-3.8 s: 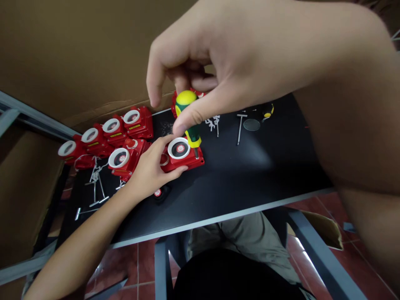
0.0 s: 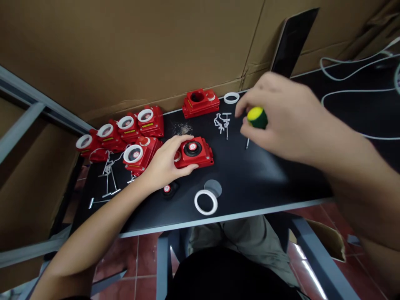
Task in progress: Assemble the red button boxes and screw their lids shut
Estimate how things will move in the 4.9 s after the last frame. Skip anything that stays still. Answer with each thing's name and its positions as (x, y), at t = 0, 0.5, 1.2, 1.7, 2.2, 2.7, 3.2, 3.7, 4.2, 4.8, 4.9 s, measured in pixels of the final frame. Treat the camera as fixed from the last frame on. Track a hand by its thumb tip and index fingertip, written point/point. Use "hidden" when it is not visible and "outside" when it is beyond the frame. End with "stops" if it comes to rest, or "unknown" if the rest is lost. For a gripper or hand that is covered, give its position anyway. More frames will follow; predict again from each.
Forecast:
green and yellow screwdriver: (258, 119) hidden hidden (287, 243) (265, 185) (216, 149) (223, 157) (221, 149) (231, 183) (226, 192) (230, 181)
white plastic ring: (206, 202) (206, 202) (215, 234) (250, 207) (243, 167) (193, 144) (196, 149) (194, 147) (172, 133) stops
left hand: (196, 165)/(194, 140) (198, 164)/(195, 138) (196, 162)/(193, 136) (196, 165)/(194, 142) (196, 167)/(192, 141) (198, 167)/(188, 137) (194, 159)/(192, 144) (194, 157)/(191, 143) (174, 148)/(167, 129) (171, 146)/(166, 128) (169, 145)/(164, 127)
right hand: (241, 119)/(235, 119) (241, 219)/(220, 209) (217, 254)/(215, 237) (276, 227)/(259, 218) (257, 176)/(250, 172) (208, 145)/(200, 142) (211, 153)/(195, 147) (197, 157)/(193, 144) (226, 212)/(210, 186) (220, 201)/(201, 192) (218, 191)/(198, 183)

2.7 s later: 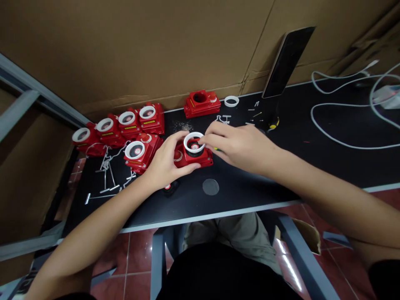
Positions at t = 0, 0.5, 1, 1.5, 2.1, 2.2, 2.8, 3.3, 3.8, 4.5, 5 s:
green and yellow screwdriver: (217, 149) (223, 157) (223, 149) (229, 182) (225, 190) (230, 180) (205, 143) (217, 141) (215, 142) stops
white plastic ring: (194, 142) (197, 148) (195, 146) (175, 131) (174, 129) (174, 129) (180, 137) (190, 147) stops
clear round disc: (211, 187) (211, 187) (211, 187) (211, 187) (212, 191) (212, 184) (193, 151) stops
left hand: (198, 165)/(190, 135) (196, 158)/(193, 143) (196, 156)/(193, 142) (179, 146)/(172, 127) (176, 144)/(171, 126) (175, 142)/(169, 125) (183, 147)/(175, 132) (189, 156)/(187, 142) (190, 157)/(190, 144) stops
right hand: (210, 144)/(202, 142) (212, 152)/(197, 146) (200, 155)/(195, 143) (224, 208)/(208, 184) (219, 198)/(201, 189) (218, 189)/(200, 180) (192, 156)/(187, 147) (198, 164)/(188, 140) (195, 157)/(191, 147) (195, 158)/(199, 155) (196, 158)/(198, 154)

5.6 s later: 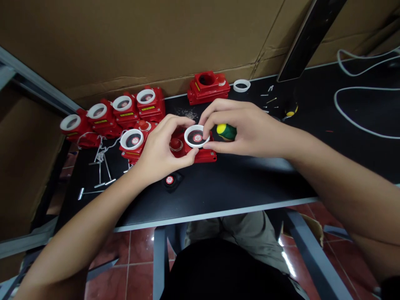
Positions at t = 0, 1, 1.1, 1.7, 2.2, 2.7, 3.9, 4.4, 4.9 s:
green and yellow screwdriver: (227, 133) (237, 119) (235, 121) (223, 133) (242, 130) (241, 127) (262, 127) (236, 108) (247, 105)
white plastic ring: (197, 136) (221, 131) (222, 130) (222, 130) (222, 130) (222, 132) (234, 130) stops
clear round disc: (197, 137) (197, 137) (197, 137) (201, 141) (229, 144) (232, 152) stops
left hand: (195, 150)/(196, 129) (199, 160)/(194, 129) (200, 161)/(194, 131) (201, 162)/(193, 130) (196, 160)/(195, 132) (197, 160)/(191, 131) (201, 161)/(198, 133) stops
right hand: (203, 147)/(204, 143) (221, 129)/(221, 128) (210, 135)/(209, 129) (203, 150)/(196, 137) (233, 151)/(223, 141) (223, 145)/(220, 137) unknown

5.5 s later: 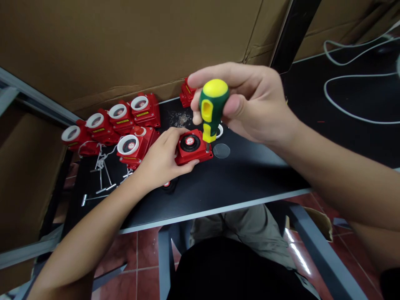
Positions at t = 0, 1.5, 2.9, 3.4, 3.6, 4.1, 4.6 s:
green and yellow screwdriver: (211, 114) (203, 107) (210, 106) (214, 105) (206, 102) (209, 104) (201, 99)
right hand: (219, 109)/(192, 86) (192, 121)/(190, 104) (194, 138)/(190, 113) (196, 139)/(196, 122) (196, 130)/(194, 109) (195, 136)/(194, 108) (207, 99)/(194, 98)

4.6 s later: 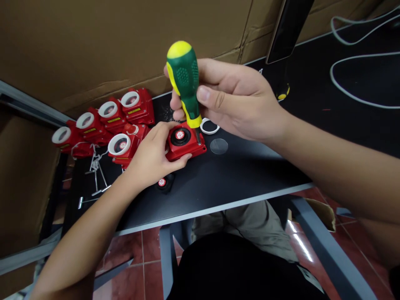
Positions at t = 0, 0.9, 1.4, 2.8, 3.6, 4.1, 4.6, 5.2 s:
green and yellow screwdriver: (188, 91) (209, 98) (202, 90) (191, 97) (201, 87) (217, 67) (204, 137) (212, 149)
left hand: (188, 155)/(180, 128) (187, 155)/(180, 132) (188, 155)/(180, 130) (189, 157)/(182, 129) (188, 155)/(181, 127) (187, 154)/(179, 128) (187, 154)/(179, 129) (177, 156)/(168, 119)
right hand: (194, 89)/(179, 90) (203, 130)/(197, 113) (201, 122)/(195, 105) (190, 134)/(184, 96) (184, 129)/(191, 111) (210, 103)/(199, 91) (198, 148)/(208, 143) (222, 152)/(222, 153)

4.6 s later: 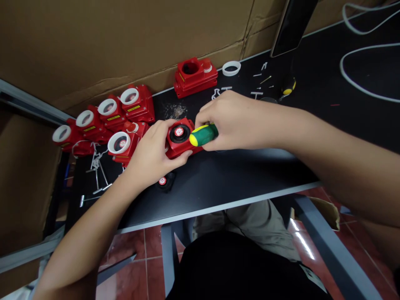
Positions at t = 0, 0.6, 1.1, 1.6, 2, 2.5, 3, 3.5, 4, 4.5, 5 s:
green and yellow screwdriver: (206, 135) (214, 147) (206, 146) (217, 108) (246, 46) (226, 75) (227, 72) (228, 77) (230, 83) (230, 85) (217, 89)
red button box: (182, 140) (179, 139) (180, 142) (185, 152) stops
left hand: (188, 152)/(180, 126) (178, 154)/(169, 116) (174, 154)/(171, 123) (171, 157)/(186, 131) (197, 178)/(182, 147) (200, 173)/(183, 141) (200, 173)/(184, 141) (199, 172)/(183, 141) (198, 172)/(183, 140) (198, 171)/(184, 140) (197, 150)/(188, 131)
right hand: (199, 146)/(209, 140) (224, 150)/(224, 151) (207, 147)/(207, 146) (212, 116)/(212, 115) (196, 65)/(226, 90) (184, 95)/(223, 99) (187, 94)/(220, 98) (186, 106)/(218, 102) (187, 115)/(216, 107) (190, 125)/(216, 108) (194, 123)/(187, 88)

